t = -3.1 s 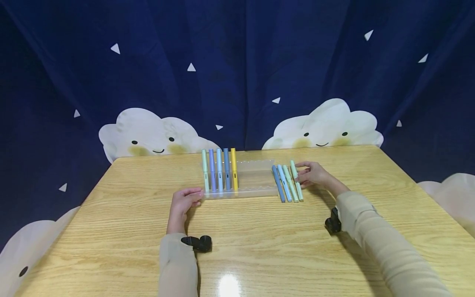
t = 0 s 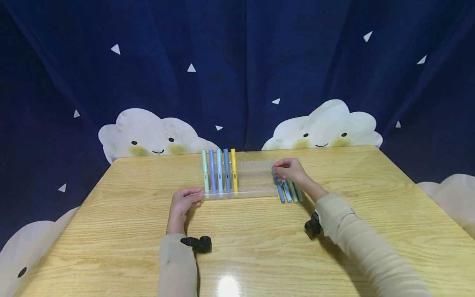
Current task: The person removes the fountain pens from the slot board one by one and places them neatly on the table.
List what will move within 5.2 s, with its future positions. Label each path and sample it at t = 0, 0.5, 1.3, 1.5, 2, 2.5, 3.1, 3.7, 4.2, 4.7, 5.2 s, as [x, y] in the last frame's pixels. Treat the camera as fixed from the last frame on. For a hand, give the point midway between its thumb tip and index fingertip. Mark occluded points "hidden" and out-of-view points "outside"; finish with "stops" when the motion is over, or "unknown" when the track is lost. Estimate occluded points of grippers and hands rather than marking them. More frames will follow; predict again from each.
yellow fountain pen: [235, 170] [235, 170] [235, 170] [235, 170] [235, 170] [234, 170] [238, 168] [244, 164] [249, 163] [256, 164] [271, 165]
right hand: [276, 168] [264, 171] [243, 176] [238, 177] [234, 176] [234, 176] [238, 172] [244, 168] [249, 166] [257, 165] [271, 165]

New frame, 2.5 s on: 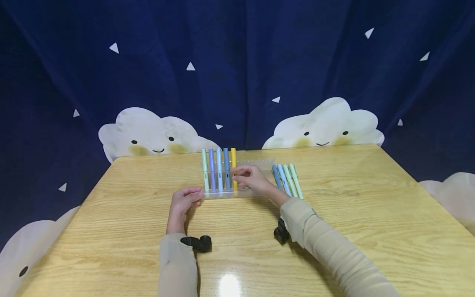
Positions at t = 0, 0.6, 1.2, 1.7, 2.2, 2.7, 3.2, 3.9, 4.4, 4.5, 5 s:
yellow fountain pen: [235, 169] [238, 167] [244, 163] [248, 162] [256, 163] [271, 164] [285, 164] [299, 167] [302, 170] [302, 171] [303, 179]
right hand: [234, 175] [238, 171] [244, 167] [249, 165] [257, 164] [271, 164] [286, 162] [299, 162] [304, 164] [305, 165] [304, 172]

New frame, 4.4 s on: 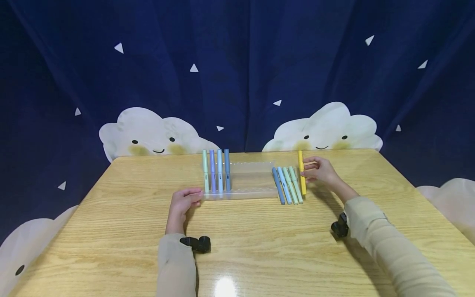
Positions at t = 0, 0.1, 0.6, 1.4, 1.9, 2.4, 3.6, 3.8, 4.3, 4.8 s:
yellow fountain pen: [302, 172] [302, 174] [306, 181] stops
right hand: [304, 167] [305, 168] [304, 175] [303, 177] [303, 170] [290, 166] [254, 170] [249, 170] [236, 172] [229, 172]

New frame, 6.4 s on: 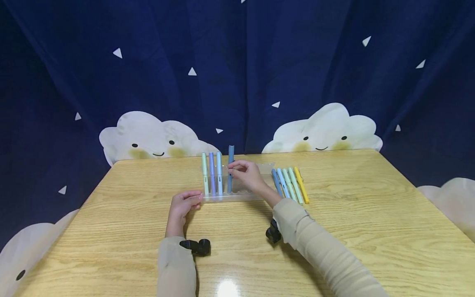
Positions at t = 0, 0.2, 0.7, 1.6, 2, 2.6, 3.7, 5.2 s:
dark blue fountain pen: [230, 169] [234, 168] [244, 169] [264, 169] [271, 170] [287, 171] [305, 175] [308, 183]
right hand: [231, 169] [235, 168] [244, 168] [264, 167] [271, 167] [287, 165] [305, 166] [306, 176]

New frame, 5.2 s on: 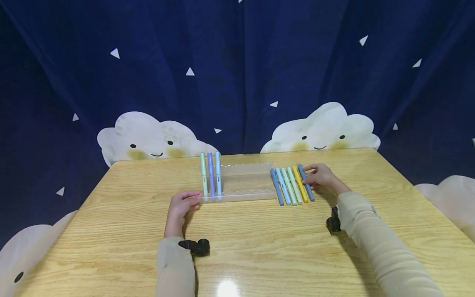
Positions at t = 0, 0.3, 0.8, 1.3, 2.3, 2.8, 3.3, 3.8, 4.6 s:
right hand: [305, 176] [305, 175] [306, 169] [296, 165] [267, 167] [254, 170] [241, 173] [227, 176] [217, 177]

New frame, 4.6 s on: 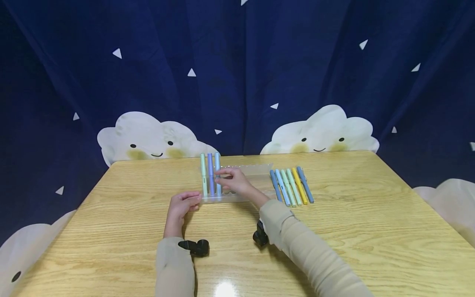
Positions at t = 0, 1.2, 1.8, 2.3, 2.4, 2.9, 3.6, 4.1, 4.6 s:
light blue fountain pen: [218, 175] [219, 170] [225, 170] [234, 170] [237, 170] [248, 170] [265, 170] [279, 171] [295, 172]
right hand: [217, 177] [218, 173] [225, 171] [234, 170] [237, 170] [248, 170] [265, 169] [279, 170] [294, 170]

